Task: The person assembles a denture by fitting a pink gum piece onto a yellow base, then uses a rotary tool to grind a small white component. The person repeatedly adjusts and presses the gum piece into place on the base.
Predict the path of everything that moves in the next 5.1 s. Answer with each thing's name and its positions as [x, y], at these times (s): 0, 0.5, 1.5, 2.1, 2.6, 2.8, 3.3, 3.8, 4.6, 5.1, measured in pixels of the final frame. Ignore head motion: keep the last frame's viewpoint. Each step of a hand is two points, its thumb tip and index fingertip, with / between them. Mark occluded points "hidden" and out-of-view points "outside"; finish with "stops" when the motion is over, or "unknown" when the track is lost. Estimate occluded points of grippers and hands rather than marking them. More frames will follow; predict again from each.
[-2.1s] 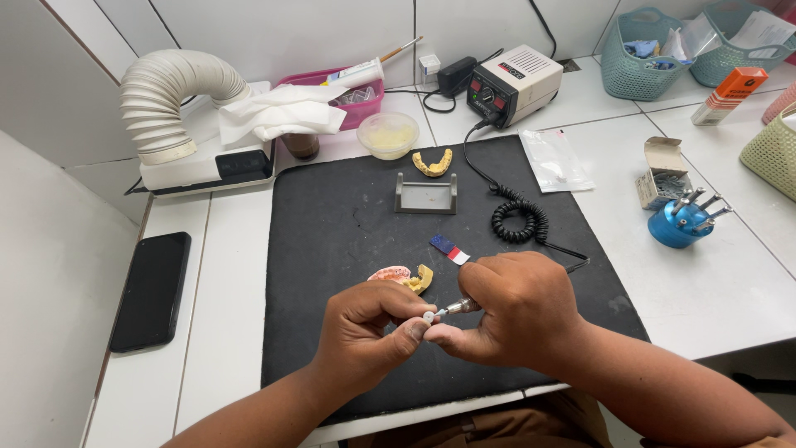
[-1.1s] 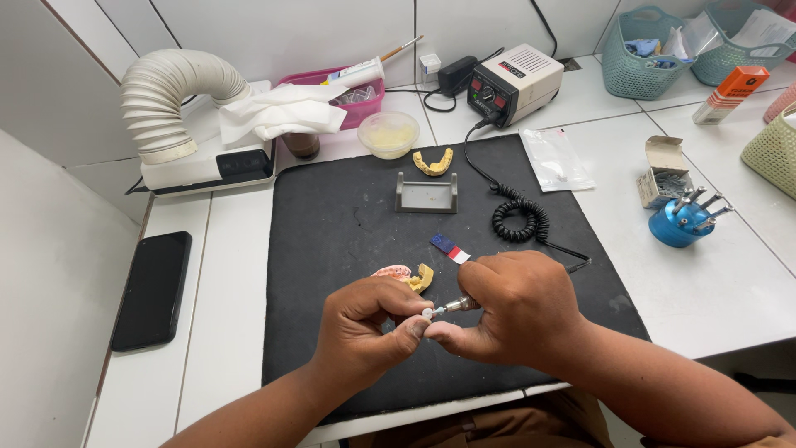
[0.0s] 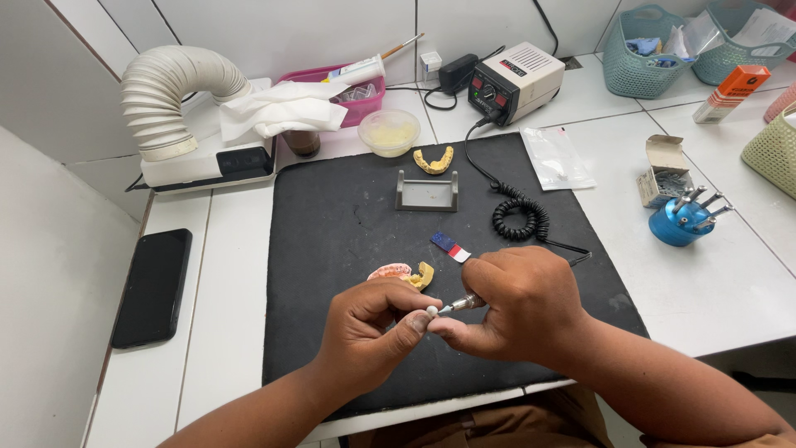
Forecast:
corded rotary handpiece: [469, 301] [468, 300] [466, 298] [466, 298] [483, 335] [488, 344] [482, 345] [473, 296] stops
right hand: [426, 325]/[484, 303] [426, 324]/[481, 299] [425, 325]/[483, 297] [426, 323]/[483, 299] [444, 320]/[445, 296] [442, 316]/[443, 304] [443, 316]/[451, 307] [438, 313]/[486, 294] stops

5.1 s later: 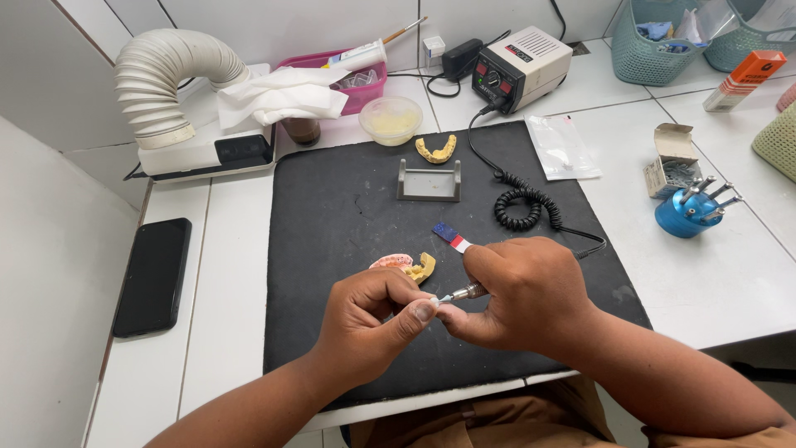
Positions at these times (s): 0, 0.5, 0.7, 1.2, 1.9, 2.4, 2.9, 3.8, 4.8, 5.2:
corded rotary handpiece: [473, 291] [473, 292] [473, 289] [472, 289] [472, 287] [472, 287] [472, 285] [473, 285] [473, 280] [484, 332]
left hand: [426, 311]/[426, 317] [427, 311]/[424, 318] [426, 307]/[427, 312] [425, 306]/[428, 309] [425, 306]/[426, 313] [427, 307]/[426, 310] stops
right hand: [436, 307]/[488, 288] [438, 309]/[488, 288] [438, 308]/[488, 288] [437, 308]/[484, 288] [435, 304]/[487, 285] [436, 302]/[487, 285] [435, 303]/[488, 285] [436, 300]/[489, 284] [439, 299]/[485, 279] [442, 308]/[444, 288]

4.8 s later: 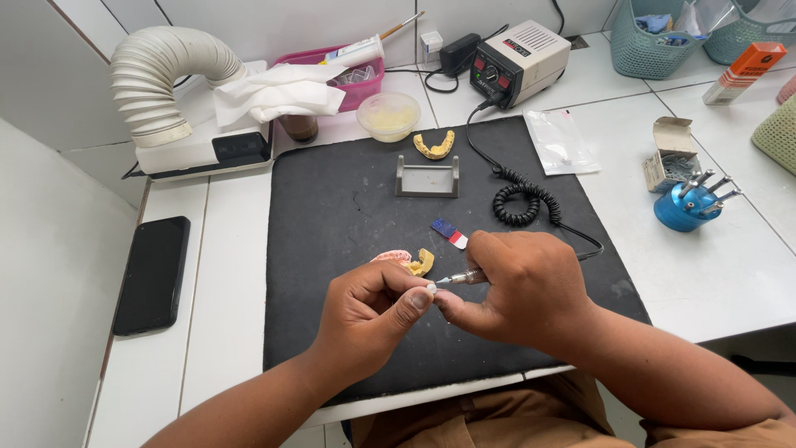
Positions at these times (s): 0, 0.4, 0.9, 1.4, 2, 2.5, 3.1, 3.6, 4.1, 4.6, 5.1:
small white tooth piece: [432, 287] [431, 295] [433, 300] [434, 303] [430, 308] [433, 317] stops
corded rotary handpiece: [471, 276] [482, 327] [476, 334] [480, 332] [486, 334] [479, 301] [473, 301] stops
left hand: [421, 298]/[429, 298] [420, 300]/[428, 303] [425, 307]/[430, 312] [423, 306]/[432, 312] [421, 310]/[430, 309] [421, 322]/[428, 325] [423, 328]/[430, 329] stops
right hand: [437, 295]/[483, 275] [440, 304]/[442, 284] [442, 313]/[447, 298] [441, 317]/[444, 300] [432, 319]/[444, 299] [432, 323]/[496, 295] stops

